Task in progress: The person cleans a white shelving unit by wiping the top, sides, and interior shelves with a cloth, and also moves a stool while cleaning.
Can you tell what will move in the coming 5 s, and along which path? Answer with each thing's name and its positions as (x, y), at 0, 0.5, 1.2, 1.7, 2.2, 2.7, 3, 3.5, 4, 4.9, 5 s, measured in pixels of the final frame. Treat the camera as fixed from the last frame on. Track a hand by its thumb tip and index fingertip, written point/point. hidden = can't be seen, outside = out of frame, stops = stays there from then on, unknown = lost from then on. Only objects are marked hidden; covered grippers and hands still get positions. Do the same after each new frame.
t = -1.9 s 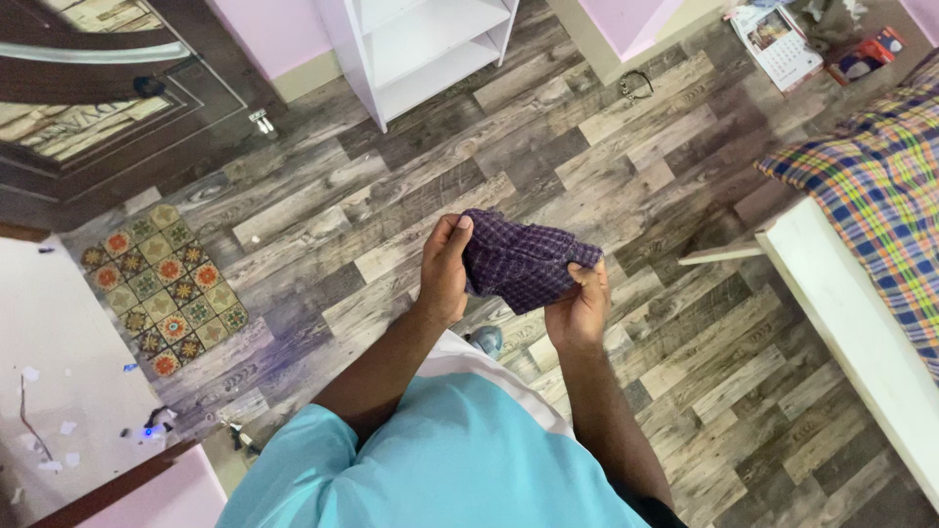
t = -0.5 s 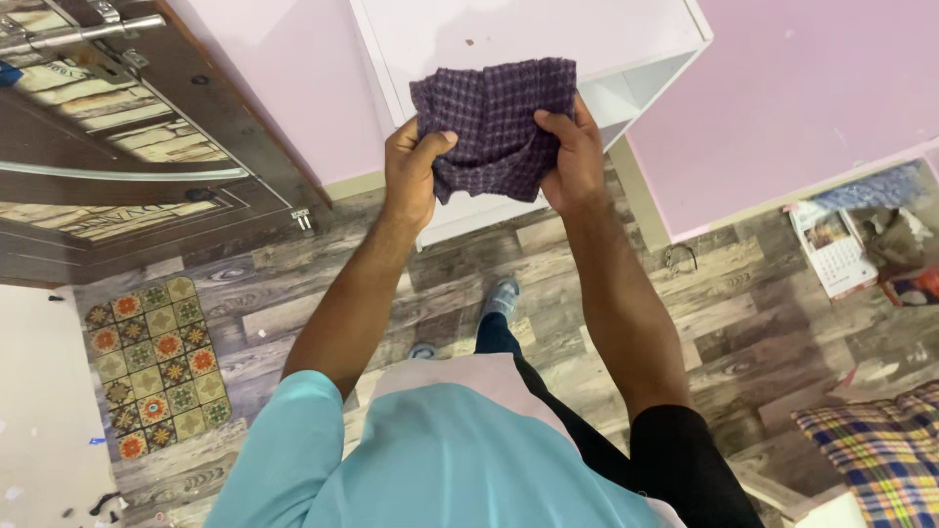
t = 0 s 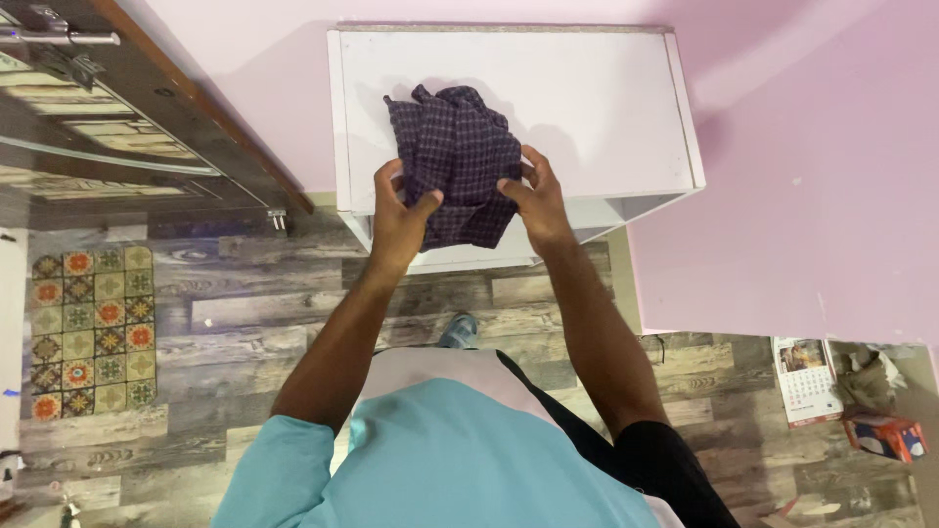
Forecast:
purple checkered cloth: (456, 166) (457, 174) (439, 83) (433, 167) (417, 135) (406, 169) (447, 141) (652, 97) (665, 98) (400, 194) (410, 189)
left hand: (437, 191)/(405, 161) (385, 201)/(378, 212) (374, 103)/(353, 62) (370, 208)/(374, 191) (389, 136)/(393, 106) (398, 228)/(369, 166) (461, 191)/(421, 133) (668, 148)/(646, 86) (683, 128)/(658, 84) (409, 243)/(372, 184) (415, 227)/(374, 171)
right hand: (503, 180)/(523, 149) (524, 189)/(535, 155) (512, 91)/(538, 27) (507, 210)/(512, 182) (442, 145)/(454, 113) (372, 187)/(380, 138) (420, 159)/(419, 111) (635, 108)/(680, 58) (649, 106)/(681, 72) (382, 206)/(392, 151) (387, 201)/(392, 144)

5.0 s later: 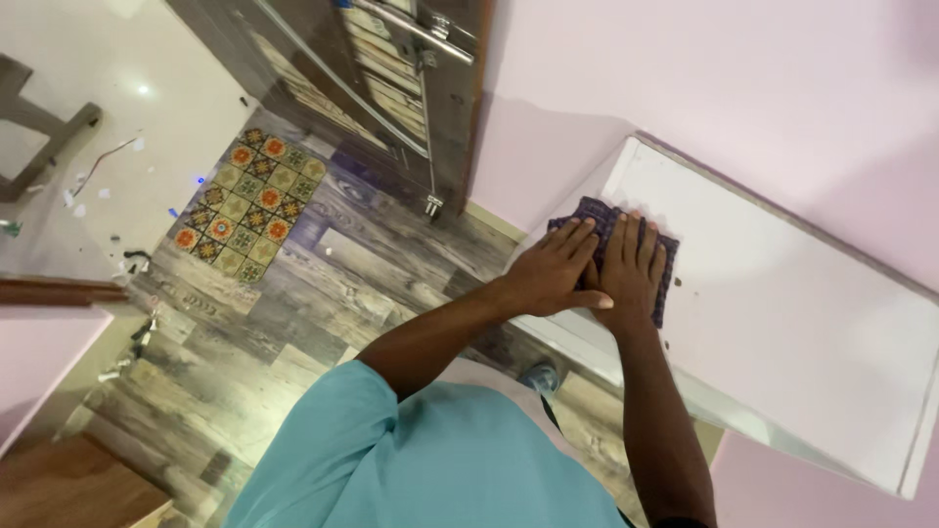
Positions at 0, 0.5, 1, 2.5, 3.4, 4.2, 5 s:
purple checkered cloth: (615, 261) (657, 218) (654, 188) (663, 227) (646, 206) (691, 223) (743, 245)
left hand: (608, 299)/(589, 227) (665, 256)/(631, 191) (690, 225)/(641, 163) (704, 287)/(669, 251) outside (717, 284)/(709, 229) (771, 303)/(741, 229)
right hand: (584, 258)/(620, 215) (631, 215)/(657, 172) (638, 195)/(655, 147) (640, 227)/(671, 180) (630, 204)/(663, 161) (637, 241)/(662, 198) (720, 258)/(757, 223)

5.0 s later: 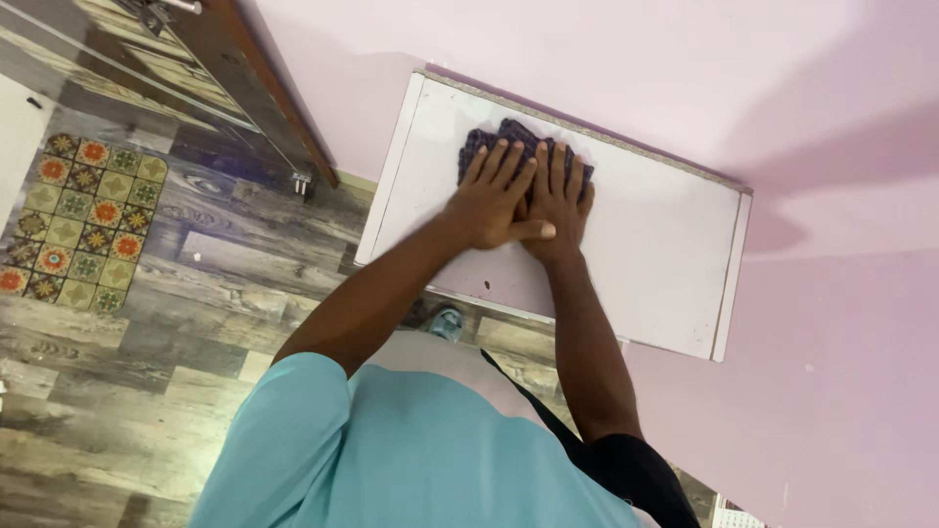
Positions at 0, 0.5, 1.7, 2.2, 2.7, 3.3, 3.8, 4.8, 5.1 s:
purple checkered cloth: (525, 173) (464, 240) (607, 224) (517, 228) (489, 177) (501, 152) (558, 173) (649, 207) (592, 173)
left hand: (547, 229)/(522, 158) (493, 297)/(440, 225) (641, 276)/(616, 198) (543, 280)/(505, 207) (523, 222)/(484, 151) (540, 188)/(495, 123) (610, 217)/(555, 155) (690, 248)/(651, 183) (638, 204)/(590, 146)
right hand: (511, 191)/(540, 149) (451, 262)/(456, 210) (593, 254)/(624, 204) (502, 265)/(517, 207) (479, 209)/(493, 148) (492, 186)/(509, 122) (556, 212)/(567, 151) (632, 242)/(662, 184) (572, 204)/(596, 142)

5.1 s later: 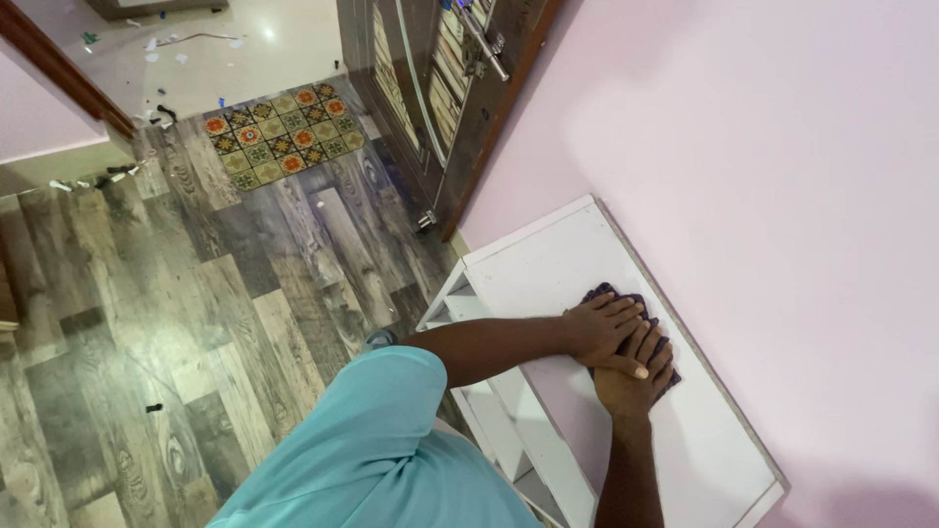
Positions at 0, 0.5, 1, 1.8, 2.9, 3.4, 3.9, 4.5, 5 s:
purple checkered cloth: (627, 337) (601, 287) (602, 302) (624, 400) (563, 297) (566, 253) (573, 259) (598, 356) (629, 427)
left hand: (643, 377)/(639, 321) (620, 323)/(611, 268) (623, 344)/(609, 282) (644, 468)/(635, 384) (580, 329)/(568, 267) (580, 278)/(576, 223) (589, 287)/(579, 231) (623, 409)/(605, 333) (626, 505)/(648, 428)
right hand: (596, 349)/(645, 323) (573, 304)/(617, 271) (575, 322)/(618, 288) (595, 421)/(638, 389) (541, 311)/(572, 272) (539, 260)/(576, 226) (546, 270)/(583, 237) (575, 383)/(607, 340) (594, 475)/(631, 432)

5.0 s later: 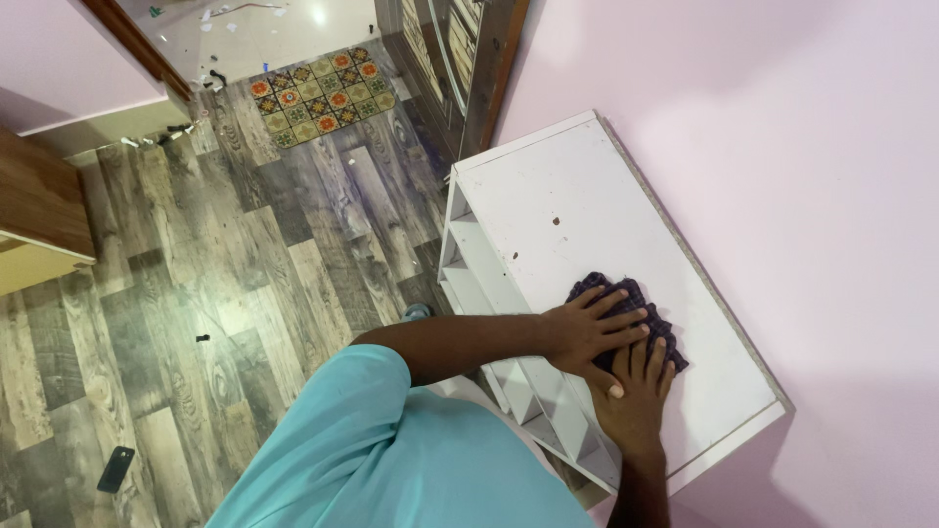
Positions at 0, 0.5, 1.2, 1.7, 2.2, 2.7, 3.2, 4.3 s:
purple checkered cloth: (625, 329) (618, 349) (603, 372) (592, 374) (584, 398) (619, 379) (595, 306) (577, 200)
left hand: (614, 393)/(644, 330) (546, 417)/(624, 352) (565, 386)/(608, 377) (546, 379)/(574, 371) (558, 377)/(573, 358) (596, 330)/(606, 294) (623, 309)/(632, 274) (590, 208)/(579, 170)
right hand: (589, 374)/(627, 335) (566, 409)/(617, 356) (585, 428)/(602, 388) (594, 446)/(592, 407) (599, 449)/(610, 428) (676, 406)/(682, 394) (618, 326)/(654, 302) (564, 216)/(586, 179)

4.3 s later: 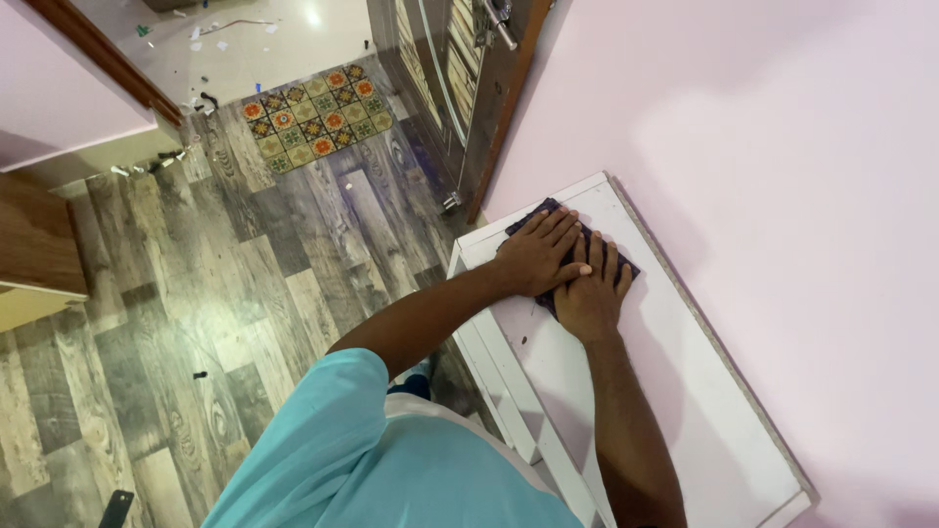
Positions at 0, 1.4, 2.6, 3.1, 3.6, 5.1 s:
purple checkered cloth: (572, 258) (600, 305) (661, 512) (633, 403) (581, 278) (640, 508)
left hand: (586, 271)/(575, 225) (629, 329)/(610, 272) outside/(696, 504) (647, 430)/(654, 379) (597, 291)/(591, 248) outside/(658, 482)
right hand: (559, 273)/(582, 235) (599, 324)/(619, 287) outside/(697, 522) (619, 417)/(665, 391) (574, 294)/(600, 255) outside/(664, 500)

